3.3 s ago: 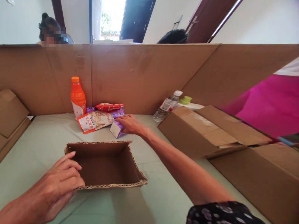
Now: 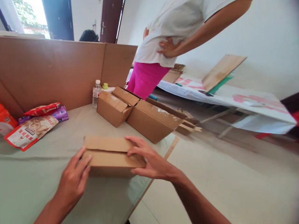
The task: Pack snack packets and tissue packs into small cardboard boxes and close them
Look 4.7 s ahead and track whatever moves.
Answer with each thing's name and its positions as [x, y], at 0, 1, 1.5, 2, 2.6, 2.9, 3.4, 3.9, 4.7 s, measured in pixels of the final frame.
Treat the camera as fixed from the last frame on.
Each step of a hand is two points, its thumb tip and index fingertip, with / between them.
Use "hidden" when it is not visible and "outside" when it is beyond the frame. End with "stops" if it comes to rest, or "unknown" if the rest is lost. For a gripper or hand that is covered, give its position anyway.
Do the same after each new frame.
small cardboard box: [112, 156] [106, 149] stops
small taped cardboard box: hidden hidden hidden outside [28, 193] [22, 198] [20, 203] [30, 193] [26, 193]
red snack packet: [43, 110] [43, 110] [43, 110] [43, 110] [36, 106] [16, 108] [30, 199] [20, 200] [12, 209]
left hand: [86, 166]/[93, 156] [80, 175]/[79, 160] unknown

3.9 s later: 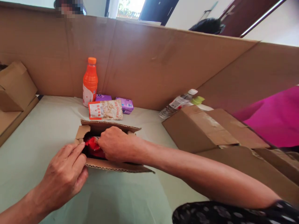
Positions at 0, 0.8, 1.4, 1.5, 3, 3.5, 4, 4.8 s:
small taped cardboard box: [111, 147] [111, 145] [109, 145] [109, 145] [179, 126] stops
red snack packet: [93, 145] [105, 150] hidden hidden hidden hidden hidden hidden
small cardboard box with torn flaps: [16, 86] [16, 86] [16, 86] [16, 86] [16, 86] [6, 91] [52, 121] hidden
left hand: [82, 161]/[85, 162] [79, 161]/[82, 143] [84, 146]/[89, 137] [83, 149]/[89, 142] [143, 131]/[151, 123] [10, 87]/outside [37, 131]/[42, 131] unknown
right hand: [101, 147]/[104, 149] [136, 153]/[128, 147] [130, 155]/[125, 133] [131, 167]/[125, 139] [181, 152]/[188, 140] unknown

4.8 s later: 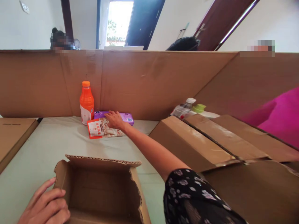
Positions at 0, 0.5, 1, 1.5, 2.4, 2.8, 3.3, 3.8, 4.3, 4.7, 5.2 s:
white and orange snack packet: [105, 128] [143, 143] [153, 191] outside outside outside outside outside outside outside [185, 179]
right hand: [105, 124]/[104, 118] [140, 133]/[135, 132] outside outside outside outside outside outside outside outside [217, 164]/[206, 166]

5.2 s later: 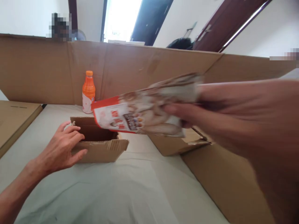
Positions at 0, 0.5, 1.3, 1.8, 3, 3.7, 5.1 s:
small taped cardboard box: [175, 142] [175, 142] [175, 142] [175, 142] [175, 142] [175, 142] [167, 119]
small cardboard box with torn flaps: [97, 142] [94, 139] [95, 139] [93, 139] [137, 158] [208, 174] [189, 181]
white and orange snack packet: [145, 112] [97, 131] [94, 141] [210, 163] stops
left hand: [84, 147]/[83, 141] [77, 146]/[77, 140] [76, 146]/[79, 138] [74, 140]/[72, 123] [121, 156]/[135, 150] [183, 172]/[192, 150] [165, 115]/[160, 114]
right hand: [166, 110]/[163, 115] [93, 122]/[91, 123] [103, 135]/[103, 131] [116, 142]/[110, 127] [171, 184]/[170, 154] [242, 201]/outside outside/[275, 220]

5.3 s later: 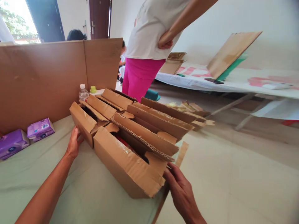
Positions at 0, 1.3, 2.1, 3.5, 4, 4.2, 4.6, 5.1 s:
small taped cardboard box: [86, 123] [85, 128] [85, 128] [81, 127] [80, 129] [80, 131] [84, 118] [84, 118]
red snack packet: hidden hidden hidden hidden hidden hidden [60, 105] [8, 134]
small cardboard box with torn flaps: [128, 161] [122, 167] [125, 164] stops
white and orange snack packet: [124, 143] [128, 156] outside outside stops
left hand: [77, 128]/[79, 125] [113, 184]/[118, 185] outside [70, 140]/[73, 120] [76, 134]/[80, 134] [83, 136]/[82, 134] [72, 152]/[74, 135] [41, 177]/[43, 167]
right hand: [164, 167]/[161, 161] [125, 148]/[121, 147] outside [85, 127]/[82, 131] [67, 126]/[68, 122] unknown

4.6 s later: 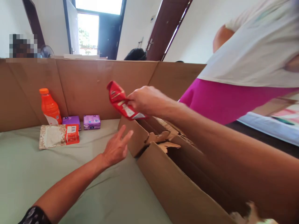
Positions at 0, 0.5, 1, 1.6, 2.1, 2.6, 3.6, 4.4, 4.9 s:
small cardboard box: [210, 159] [210, 159] [210, 159] [239, 165] [254, 185] [234, 164] stops
purple tissue pack: hidden hidden hidden hidden [211, 151] [157, 119] [93, 127] stops
red snack packet: [124, 103] [77, 112] [83, 114] stops
small taped cardboard box: [159, 118] [159, 118] [159, 118] [159, 118] [159, 118] [161, 117] [164, 114] [154, 117] [175, 124]
left hand: [124, 146]/[132, 133] [93, 153]/[94, 146] [204, 149]/[232, 144] [211, 154]/[216, 159] [218, 169]/[213, 162] [133, 172]/[139, 168] [156, 124]/[167, 116] [162, 127]/[161, 122] [165, 130]/[167, 124]
right hand: [123, 109]/[133, 108] [84, 118]/[83, 122] [246, 166]/[233, 162] [216, 170]/[214, 171] [201, 156]/[202, 150] [147, 130]/[140, 105] [176, 114]/[171, 119] [150, 124]/[149, 121] [178, 90]/[177, 94]

